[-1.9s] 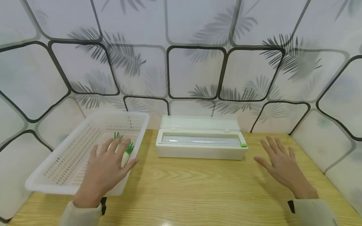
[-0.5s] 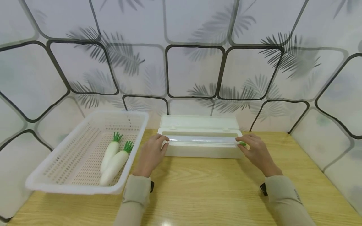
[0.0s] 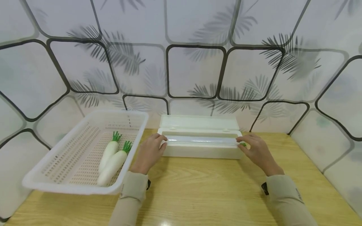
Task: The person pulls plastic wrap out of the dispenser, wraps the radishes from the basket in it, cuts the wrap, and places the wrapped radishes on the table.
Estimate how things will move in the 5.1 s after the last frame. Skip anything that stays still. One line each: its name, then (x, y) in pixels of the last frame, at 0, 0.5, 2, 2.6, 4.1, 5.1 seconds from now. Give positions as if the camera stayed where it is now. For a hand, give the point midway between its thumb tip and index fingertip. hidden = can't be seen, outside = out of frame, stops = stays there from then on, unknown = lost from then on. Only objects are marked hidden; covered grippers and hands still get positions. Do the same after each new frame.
clear plastic wrap: (202, 140) (200, 140) (201, 140) (201, 138) (201, 135) (202, 131)
left hand: (166, 142) (167, 141) (165, 139) (167, 135) (167, 124) (167, 114)
right hand: (237, 144) (234, 143) (233, 139) (233, 135) (235, 127) (240, 118)

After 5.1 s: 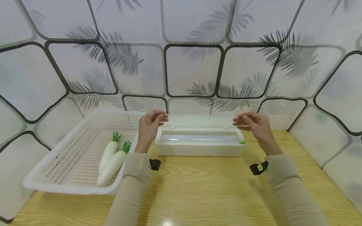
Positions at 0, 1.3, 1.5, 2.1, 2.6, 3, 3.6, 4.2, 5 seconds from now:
clear plastic wrap: (200, 129) (201, 123) (201, 122) (202, 119) (203, 120) (203, 124) (203, 130) (203, 139) (205, 157)
left hand: (165, 113) (161, 101) (160, 99) (157, 93) (156, 96) (154, 105) (152, 122) (150, 140) (151, 174)
right hand: (239, 116) (248, 103) (249, 100) (256, 95) (261, 100) (266, 109) (271, 126) (275, 143) (275, 177)

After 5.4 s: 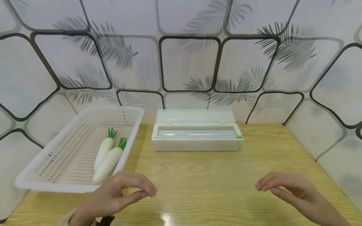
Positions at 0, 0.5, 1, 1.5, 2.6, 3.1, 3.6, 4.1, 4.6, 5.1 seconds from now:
clear plastic wrap: (202, 164) (201, 172) (201, 176) (200, 178) (199, 178) (199, 177) (200, 177) (200, 178) stops
left hand: (151, 195) (155, 209) (159, 216) (159, 221) (164, 213) (162, 215) (162, 214) (165, 213) (141, 163) (123, 142)
right hand: (266, 186) (258, 200) (250, 207) (245, 212) (239, 210) (236, 213) (233, 216) (233, 217) (231, 212) (232, 205)

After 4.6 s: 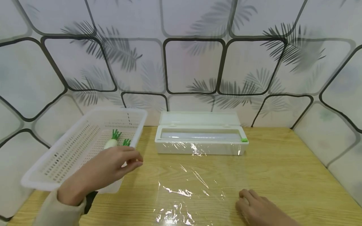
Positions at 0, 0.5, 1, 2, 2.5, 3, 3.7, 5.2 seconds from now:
white radish with green top: (111, 144) (111, 144) (111, 144) (111, 144) (107, 151) (106, 151) (102, 145) (112, 134)
left hand: (143, 165) (125, 144) (119, 136) (111, 137) (107, 141) (110, 142) (113, 141) (116, 133)
right hand: (235, 219) (236, 212) stops

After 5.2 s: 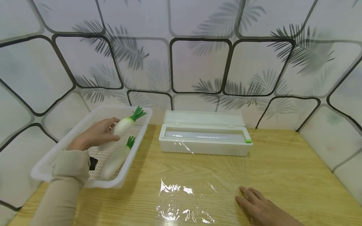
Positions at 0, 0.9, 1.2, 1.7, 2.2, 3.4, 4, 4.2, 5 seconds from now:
white radish with green top: (119, 130) (133, 133) (139, 135) (151, 138) (163, 140) (187, 155) (198, 163) (200, 167) (207, 178)
left hand: (121, 130) (135, 134) (140, 136) (151, 141) (161, 143) (184, 157) (195, 166) (197, 169) (204, 179)

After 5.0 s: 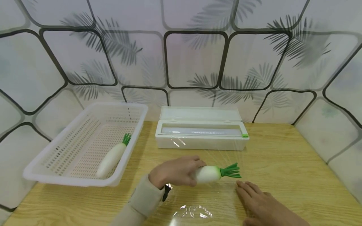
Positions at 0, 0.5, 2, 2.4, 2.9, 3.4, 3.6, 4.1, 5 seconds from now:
white radish with green top: (204, 175) (204, 183) (206, 189) (205, 185) stops
left hand: (201, 176) (200, 183) (204, 189) (203, 181) (200, 175) (186, 172) (179, 178) (165, 201) (161, 212)
right hand: (238, 204) (240, 204) (239, 206) (238, 203) (240, 203) (242, 201) (244, 202) (252, 211) (254, 216)

